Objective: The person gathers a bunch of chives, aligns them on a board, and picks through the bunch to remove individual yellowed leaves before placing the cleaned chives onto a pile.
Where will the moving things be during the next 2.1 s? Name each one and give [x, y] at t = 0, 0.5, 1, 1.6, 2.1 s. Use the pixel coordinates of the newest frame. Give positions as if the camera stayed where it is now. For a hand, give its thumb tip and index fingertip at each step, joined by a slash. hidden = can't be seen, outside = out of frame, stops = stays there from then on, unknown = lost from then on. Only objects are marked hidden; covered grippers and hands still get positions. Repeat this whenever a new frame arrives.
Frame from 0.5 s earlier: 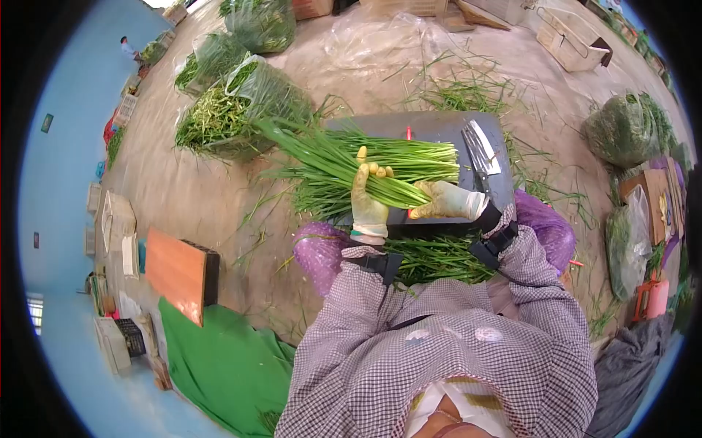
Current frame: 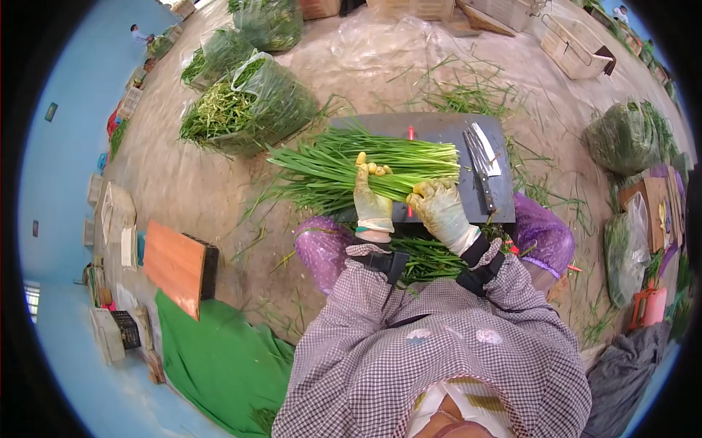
bunch of green chives: [353, 178] [345, 181] [340, 182] [356, 154] [365, 154]
left hand: [363, 166]/[362, 153] [356, 170]/[351, 156] [352, 172]/[348, 159] [293, 154]/[300, 148] [416, 156]/[413, 138]
right hand: [418, 208]/[415, 200] [416, 199]/[426, 201] [420, 244]/[417, 221] [431, 144]/[428, 139] [430, 152]/[426, 149]

